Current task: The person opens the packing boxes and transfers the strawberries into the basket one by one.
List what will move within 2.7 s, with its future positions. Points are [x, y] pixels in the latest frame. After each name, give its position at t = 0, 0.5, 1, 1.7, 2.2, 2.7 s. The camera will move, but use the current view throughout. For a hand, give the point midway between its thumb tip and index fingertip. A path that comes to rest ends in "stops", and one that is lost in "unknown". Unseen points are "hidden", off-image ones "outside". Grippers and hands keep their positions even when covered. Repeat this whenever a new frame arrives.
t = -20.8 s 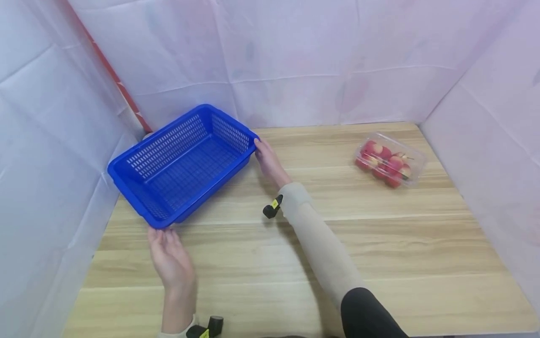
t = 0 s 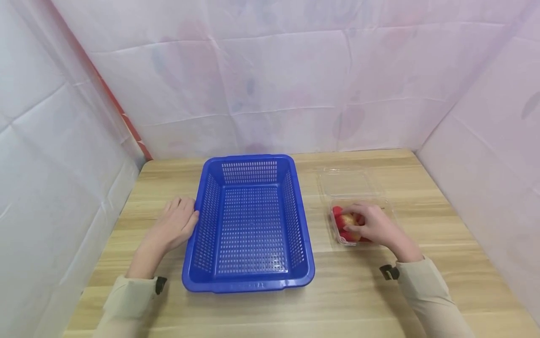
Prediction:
red and yellow strawberry: [345, 221] [345, 219] [347, 217] [339, 197] [317, 176] [283, 155]
right hand: [354, 224] [354, 224] [358, 220] [352, 200] [328, 176] [294, 155]

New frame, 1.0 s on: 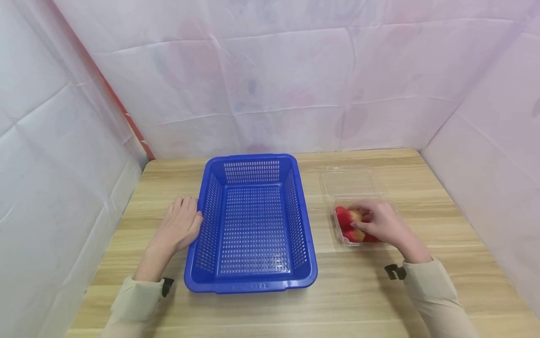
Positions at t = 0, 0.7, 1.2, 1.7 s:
red and yellow strawberry: [350, 217] [342, 197] [320, 175] [285, 155]
right hand: [362, 220] [356, 200] [331, 175] [296, 155]

